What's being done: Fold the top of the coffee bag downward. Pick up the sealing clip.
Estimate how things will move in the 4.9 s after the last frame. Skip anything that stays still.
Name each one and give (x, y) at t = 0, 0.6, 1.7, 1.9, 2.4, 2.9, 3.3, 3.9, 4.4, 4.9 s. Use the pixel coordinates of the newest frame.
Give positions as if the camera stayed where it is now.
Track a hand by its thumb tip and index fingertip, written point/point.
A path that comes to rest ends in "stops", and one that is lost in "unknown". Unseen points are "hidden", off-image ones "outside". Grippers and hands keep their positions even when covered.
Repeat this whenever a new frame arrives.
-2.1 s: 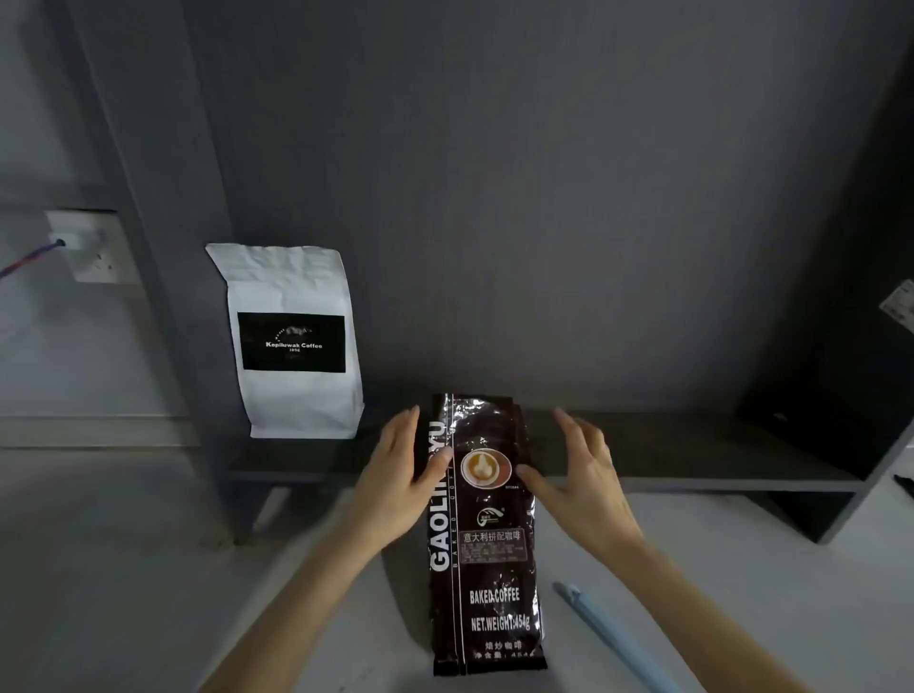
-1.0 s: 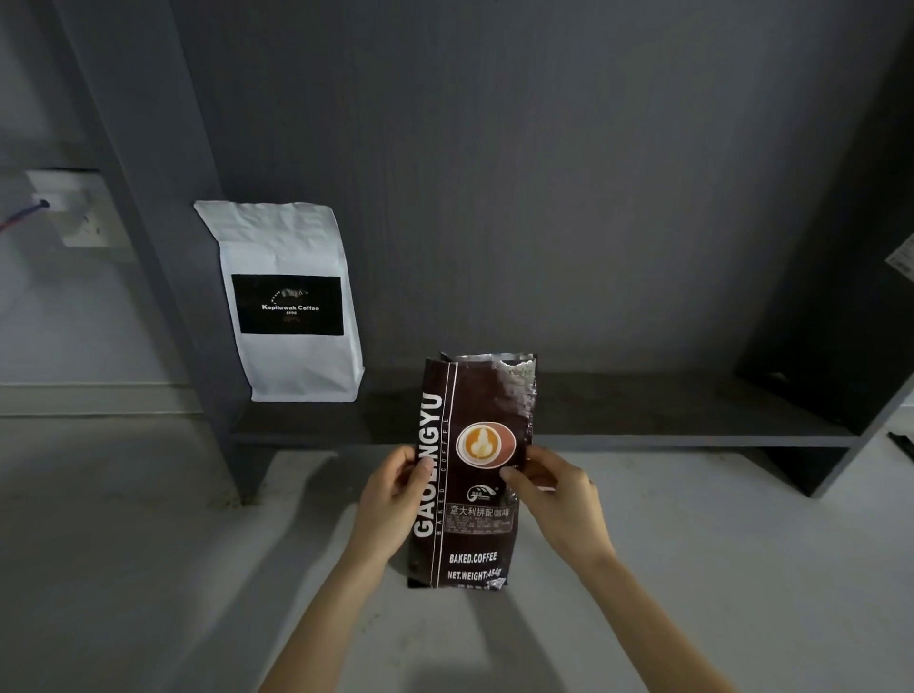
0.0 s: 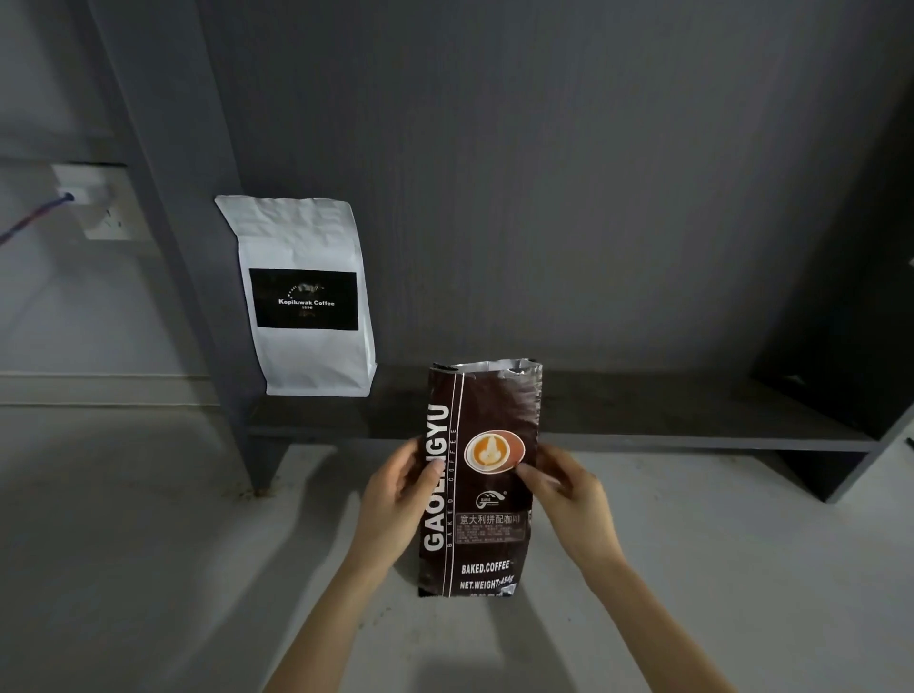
brown coffee bag: (480, 483) (482, 496) (484, 526) (484, 523) (492, 525) (496, 520) (495, 525) stops
light blue sealing clip: (578, 546) (578, 546) (578, 546) (578, 546) (578, 546) (578, 546) (630, 588) (638, 544) (643, 555) (548, 458)
left hand: (443, 461)/(448, 441) (438, 448)/(450, 438) (456, 459)/(466, 445) (466, 452)/(471, 445) (481, 449)/(487, 448) (473, 447)/(476, 433) (470, 459)/(471, 441) (467, 462)/(470, 448) stops
right hand: (518, 464)/(519, 444) (531, 453)/(531, 425) (523, 462)/(526, 463) (523, 458)/(524, 456) (539, 464)/(538, 474) (602, 583)/(622, 543) (634, 597)/(628, 575) (628, 553)/(629, 547) (628, 524)/(609, 523) (552, 463)/(542, 429)

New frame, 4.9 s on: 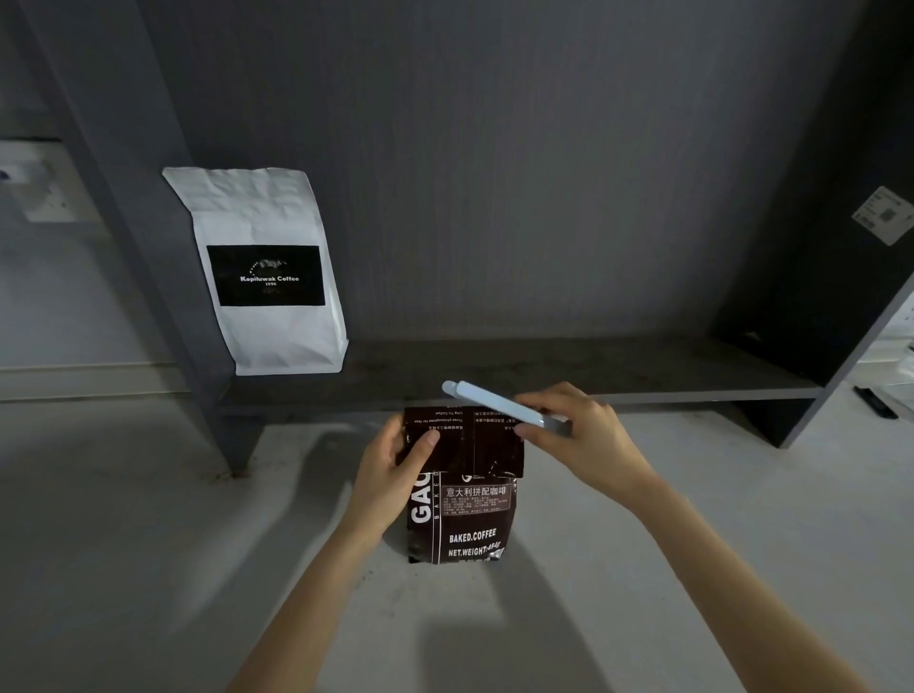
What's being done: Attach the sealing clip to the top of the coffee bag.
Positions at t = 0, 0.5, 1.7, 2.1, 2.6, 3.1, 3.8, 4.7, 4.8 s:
light blue sealing clip: (506, 407) (476, 435) (452, 431) stops
left hand: (438, 432)/(439, 411) (437, 435)/(414, 398) (437, 437)/(436, 422) (439, 436)/(438, 421) (429, 434)/(434, 420) (423, 427)/(432, 426) (423, 428)/(424, 419) stops
right hand: (518, 421)/(509, 390) (495, 442)/(477, 391) (513, 426)/(507, 409) (515, 425)/(510, 414) (516, 425)/(512, 413) (518, 426)/(515, 416) stops

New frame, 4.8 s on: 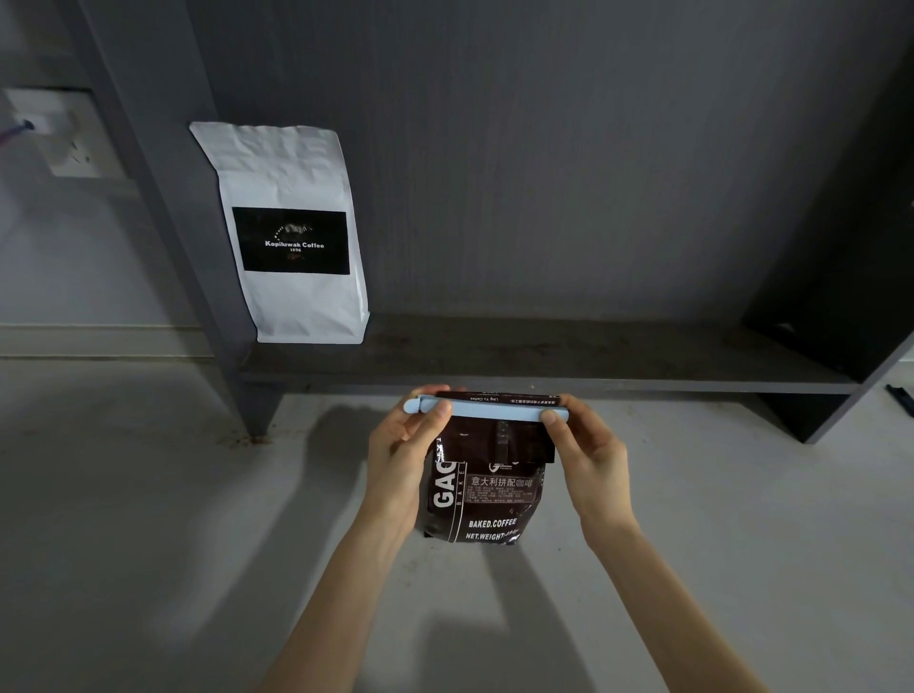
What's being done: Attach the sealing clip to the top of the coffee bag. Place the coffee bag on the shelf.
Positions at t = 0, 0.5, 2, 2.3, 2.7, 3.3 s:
brown coffee bag: (486, 469) (486, 467) (451, 351) (418, 279) (403, 286) (414, 274)
light blue sealing clip: (486, 410) (485, 407) (439, 264) (408, 195) (394, 208) (408, 204)
left hand: (451, 406)/(453, 392) (456, 423)/(465, 410) (433, 398)/(422, 368) (393, 315)/(382, 295) (378, 321)/(351, 307) (382, 328)/(360, 308)
right hand: (547, 411)/(544, 400) (537, 426)/(533, 413) (481, 393)/(497, 358) (441, 317)/(456, 290) (433, 325)/(445, 305) (445, 328)/(455, 300)

